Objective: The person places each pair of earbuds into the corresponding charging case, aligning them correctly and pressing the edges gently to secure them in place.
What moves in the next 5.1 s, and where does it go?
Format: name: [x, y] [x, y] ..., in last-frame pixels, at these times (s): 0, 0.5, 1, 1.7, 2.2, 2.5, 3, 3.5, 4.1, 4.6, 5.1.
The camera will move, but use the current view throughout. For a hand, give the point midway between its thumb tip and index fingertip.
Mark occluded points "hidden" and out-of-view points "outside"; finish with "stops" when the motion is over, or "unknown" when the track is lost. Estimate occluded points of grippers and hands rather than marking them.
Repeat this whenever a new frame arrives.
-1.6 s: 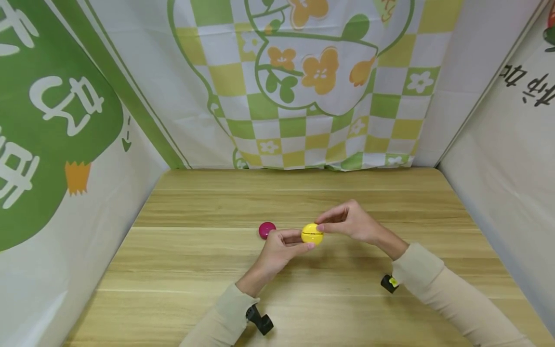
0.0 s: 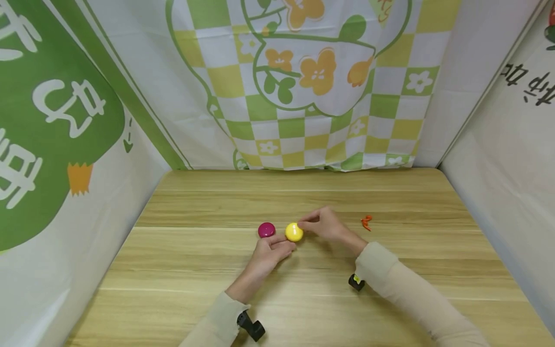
orange earbud charging case: hidden [331, 219] [331, 219] [331, 219] [331, 219] [331, 219] [333, 218] [335, 217] [336, 237] [326, 244] [322, 244]
left hand: [287, 239] [287, 239] [288, 239] [306, 227] [317, 223] [319, 223] [324, 220] [330, 218] [323, 235] [320, 246] [317, 245]
right hand: [291, 223] [287, 222] [288, 221] [327, 206] [329, 217] [328, 219] [330, 215] [332, 214] [331, 231] [321, 238] [318, 237]

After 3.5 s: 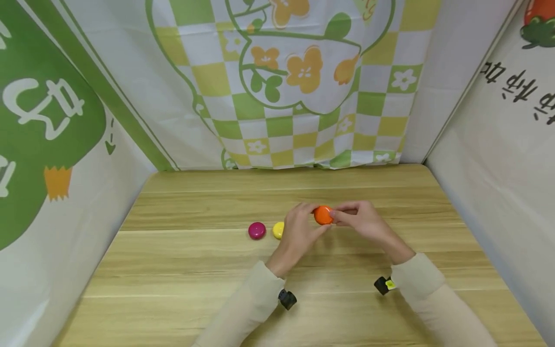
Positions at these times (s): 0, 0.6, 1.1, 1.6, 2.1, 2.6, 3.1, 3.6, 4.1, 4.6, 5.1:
orange earbud charging case: [323, 215] [325, 236] [315, 243] [311, 243] stops
left hand: [319, 216] [313, 234] [310, 245] [307, 243] [304, 241] stops
right hand: [322, 212] [320, 229] [310, 237] [308, 236] [306, 235] [306, 235] [306, 233] [305, 231] [307, 230] [311, 229] [345, 210]

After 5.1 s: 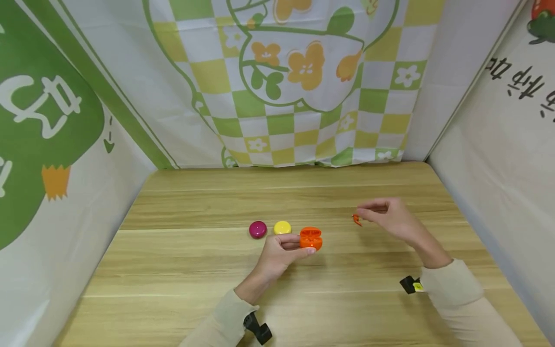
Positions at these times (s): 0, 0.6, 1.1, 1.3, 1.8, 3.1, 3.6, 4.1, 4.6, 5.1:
orange earbud: [359, 213] [359, 213] [359, 213] [357, 214] hidden [357, 212] [354, 208] [348, 206] [339, 208] [330, 214]
right hand: [347, 209] [354, 210] [351, 211] [350, 211] [349, 214] [350, 208] [347, 206] [340, 206] [332, 209] [324, 215]

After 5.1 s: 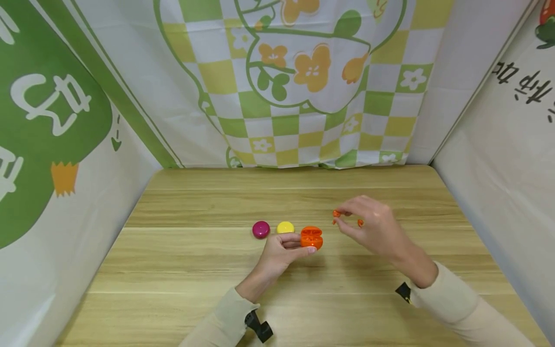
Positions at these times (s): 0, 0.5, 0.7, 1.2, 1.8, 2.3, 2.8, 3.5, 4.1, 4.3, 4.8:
orange earbud: [336, 215] [327, 223] [323, 226] [318, 231] [316, 233] stops
right hand: [328, 216] [318, 223] [314, 226] [310, 230] [307, 233] [307, 234] [306, 238] [305, 243] [304, 242] [307, 241] [311, 238]

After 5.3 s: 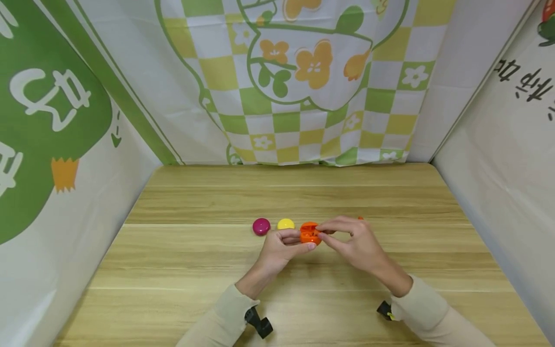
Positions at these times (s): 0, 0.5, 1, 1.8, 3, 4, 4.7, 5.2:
orange earbud: [360, 218] [360, 218] [360, 218] [360, 218] [357, 223] [346, 213] [331, 212] [324, 214]
right hand: [309, 232] [313, 231] [344, 211] [355, 211] [349, 219] [337, 212] [325, 210] [316, 210]

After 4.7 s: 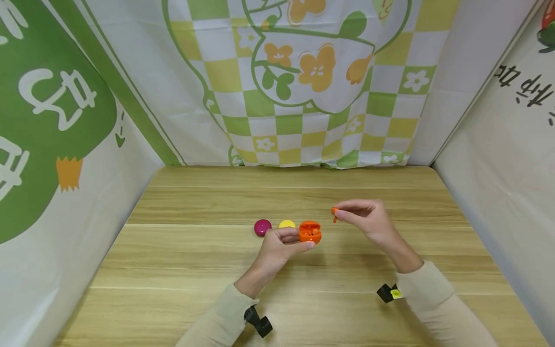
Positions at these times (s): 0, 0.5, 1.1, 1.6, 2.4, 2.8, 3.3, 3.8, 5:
orange earbud: [334, 213] [327, 214] [310, 226] [307, 227] [305, 227] [304, 228] [305, 229] [307, 229] hidden
right hand: [327, 211] [318, 211] [303, 223] [299, 224] [297, 225] [296, 225] [296, 227] [300, 228] [301, 226]

